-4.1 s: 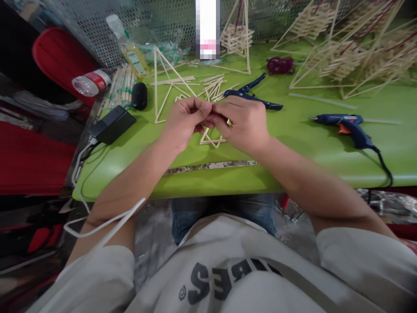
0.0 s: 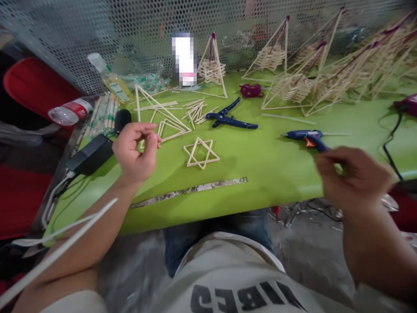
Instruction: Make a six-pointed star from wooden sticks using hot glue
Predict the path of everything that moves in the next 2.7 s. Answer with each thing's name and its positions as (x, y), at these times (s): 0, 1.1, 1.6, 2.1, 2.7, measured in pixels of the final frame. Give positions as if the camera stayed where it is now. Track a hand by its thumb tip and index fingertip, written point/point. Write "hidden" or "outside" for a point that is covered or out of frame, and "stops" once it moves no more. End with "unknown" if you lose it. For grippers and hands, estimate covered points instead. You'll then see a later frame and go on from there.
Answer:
left hand: (158, 132)/(157, 127) (197, 174)/(201, 156) (188, 162)/(196, 149) (171, 152)/(183, 148) (193, 165)/(200, 150)

